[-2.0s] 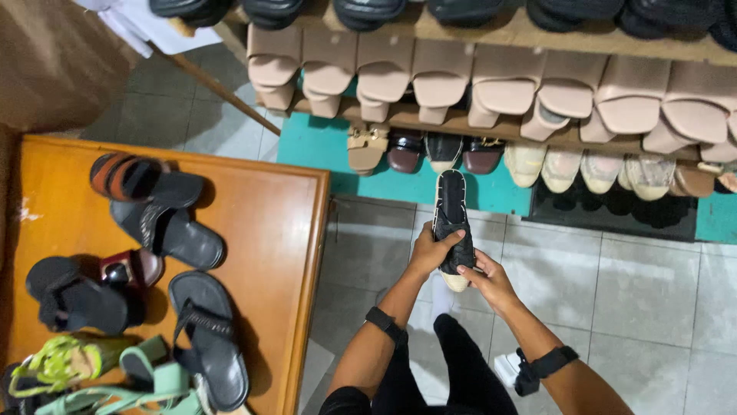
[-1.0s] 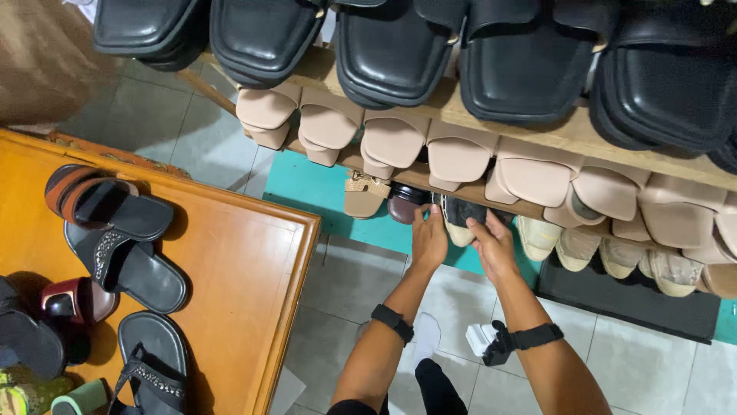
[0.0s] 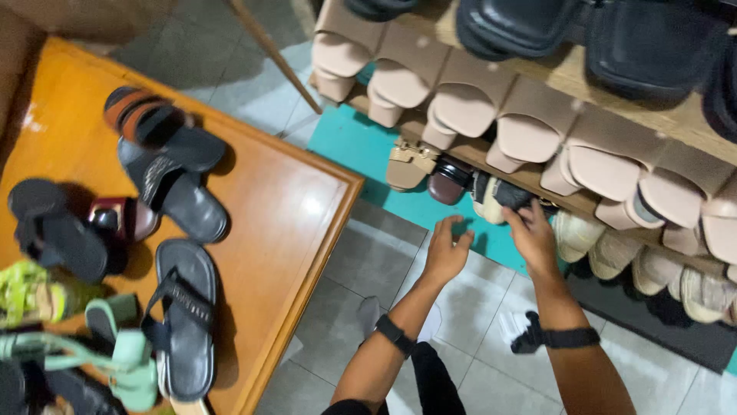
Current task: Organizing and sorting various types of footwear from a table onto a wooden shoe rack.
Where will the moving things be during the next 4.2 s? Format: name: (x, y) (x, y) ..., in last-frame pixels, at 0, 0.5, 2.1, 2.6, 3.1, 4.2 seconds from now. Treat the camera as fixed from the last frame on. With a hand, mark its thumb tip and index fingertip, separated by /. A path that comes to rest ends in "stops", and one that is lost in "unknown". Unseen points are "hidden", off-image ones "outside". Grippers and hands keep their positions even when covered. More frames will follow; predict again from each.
black espadrille with cream toe: (502, 201) (511, 174) stops
left hand: (470, 233)/(459, 219) (278, 385)/(280, 373) outside outside outside outside
right hand: (506, 214)/(519, 201) (421, 312)/(421, 295) unknown

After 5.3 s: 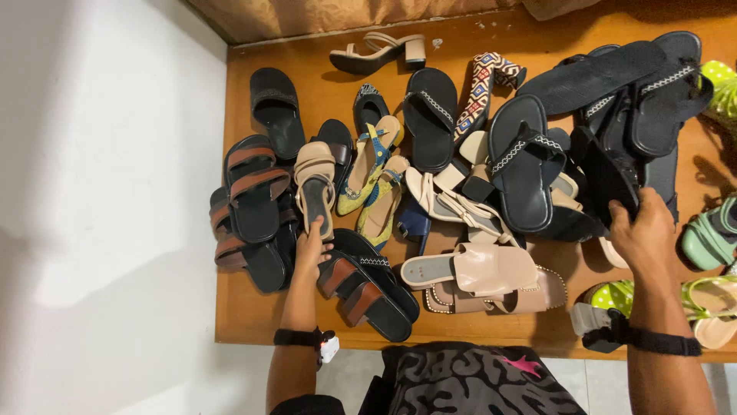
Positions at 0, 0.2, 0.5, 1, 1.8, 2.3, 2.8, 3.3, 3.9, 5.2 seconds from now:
black slide with rhinestone strap: (605, 173) (640, 182) (648, 186) (529, 248) (513, 286) (535, 314) outside outside outside hidden
beige strappy block-heel sandal: (314, 187) (317, 186) (318, 188) (342, 197) (342, 197) (342, 197) (342, 197) hidden hidden hidden
left hand: (321, 219)/(326, 226) (319, 216)/(323, 228) (338, 235)/(301, 215) (427, 207)/(456, 205) (469, 245)/(476, 227) (482, 267)/(485, 246) (696, 355)/(696, 330) outside unknown
right hand: (614, 203)/(634, 205) (643, 213)/(655, 215) (662, 228)/(671, 226) (581, 286)/(584, 277) (544, 336)/(543, 300) (569, 366)/(565, 334) outside outside outside unknown

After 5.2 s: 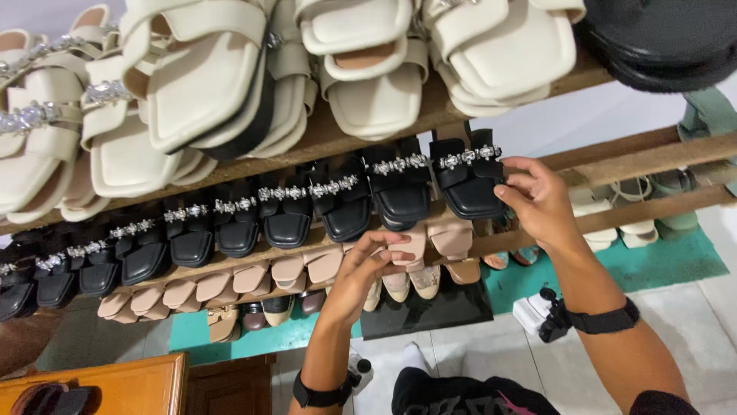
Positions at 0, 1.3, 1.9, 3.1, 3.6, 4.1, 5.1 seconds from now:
black slide with rhinestone strap: (469, 173) (468, 187) (461, 201) hidden hidden hidden outside
left hand: (384, 252)/(398, 238) (376, 244)/(376, 223) (391, 301)/(388, 272) outside outside outside outside
right hand: (497, 191)/(501, 164) (470, 219)/(476, 189) (473, 251)/(477, 227) unknown

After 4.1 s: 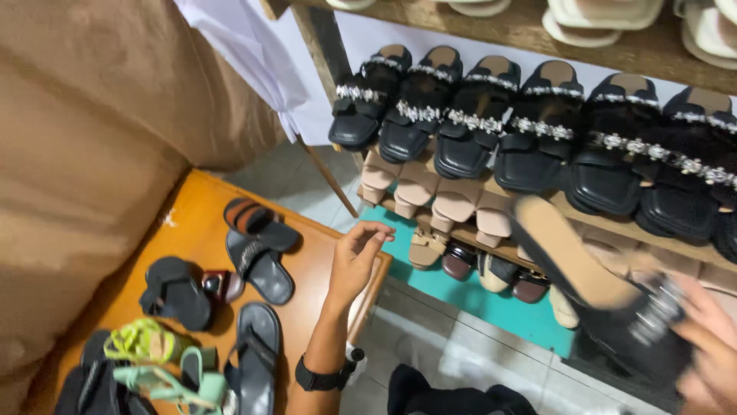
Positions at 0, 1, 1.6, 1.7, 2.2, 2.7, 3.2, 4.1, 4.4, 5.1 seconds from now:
black slide with rhinestone strap: hidden (374, 87) (396, 64) (396, 64) (396, 64) (396, 64) (396, 64) hidden hidden hidden
left hand: (382, 235)/(389, 233) (347, 124)/(339, 111) (351, 117)/(342, 105) (353, 122)/(342, 108) (465, 144)/(465, 137) (561, 135)/(560, 126) (579, 148)/(578, 134) (341, 348)/(341, 337) outside outside

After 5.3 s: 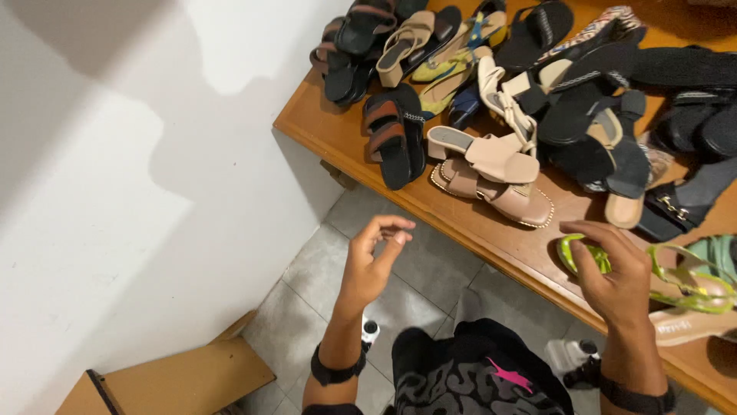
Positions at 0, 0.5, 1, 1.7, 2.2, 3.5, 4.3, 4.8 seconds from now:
black slide with two brown straps: (366, 21) (366, 21) (366, 21) (366, 21) (374, 39) outside (582, 90) (568, 112)
black flip-flop with patterned strap: hidden hidden hidden hidden hidden outside (445, 69) (460, 96)
left hand: (403, 240)/(407, 230) (367, 133)/(373, 131) (363, 78)/(368, 77) (361, 35)/(352, 24) (366, 52)/(341, 39) (407, 15)/outside (424, 115)/(446, 102) (442, 143)/(445, 138)
right hand: (577, 247)/(573, 231) (511, 158)/(508, 146) (478, 111)/(479, 99) outside (366, 68)/(384, 58) (432, 80)/(479, 19) (538, 155)/(574, 117) (532, 170)/(566, 134)

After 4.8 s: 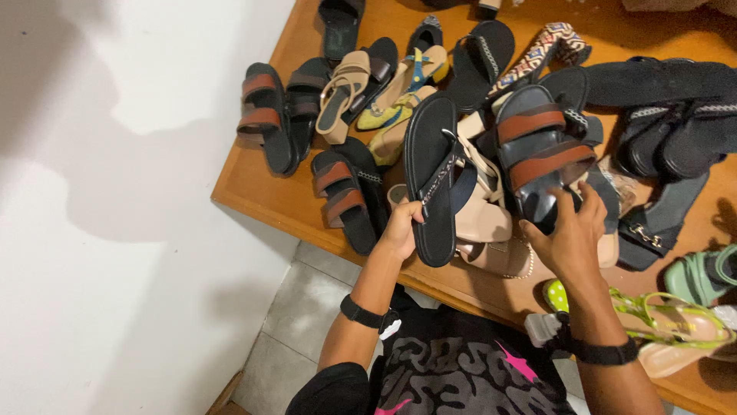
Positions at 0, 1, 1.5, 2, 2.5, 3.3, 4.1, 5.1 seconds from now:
black slide with two brown straps: (541, 156) (633, 188) (618, 184) stops
black flip-flop with patterned strap: (435, 179) (475, 186) (466, 181) (472, 186) (458, 166) stops
black flip-flop with white-stitched strap: (567, 98) (567, 98) (557, 125) (564, 140) (548, 92) (410, 138) (457, 125) (424, 143)
black slide with two brown straps: (343, 201) (343, 201) (343, 201) (343, 201) (343, 201) (337, 199) (375, 101) (378, 117)
left hand: (422, 214)/(423, 209) (451, 210)/(460, 203) (441, 211)/(452, 192) (457, 216)/(466, 190) (429, 211)/(430, 198) (331, 191)/(316, 174) (355, 129)/(333, 96) (346, 198)/(337, 194)
right hand: (521, 228)/(549, 190) (571, 240)/(616, 220) (537, 186)/(568, 170) (546, 177)/(552, 172) (548, 174)/(544, 169) (434, 196)/(432, 184) (469, 191)/(469, 175) (454, 212)/(455, 197)

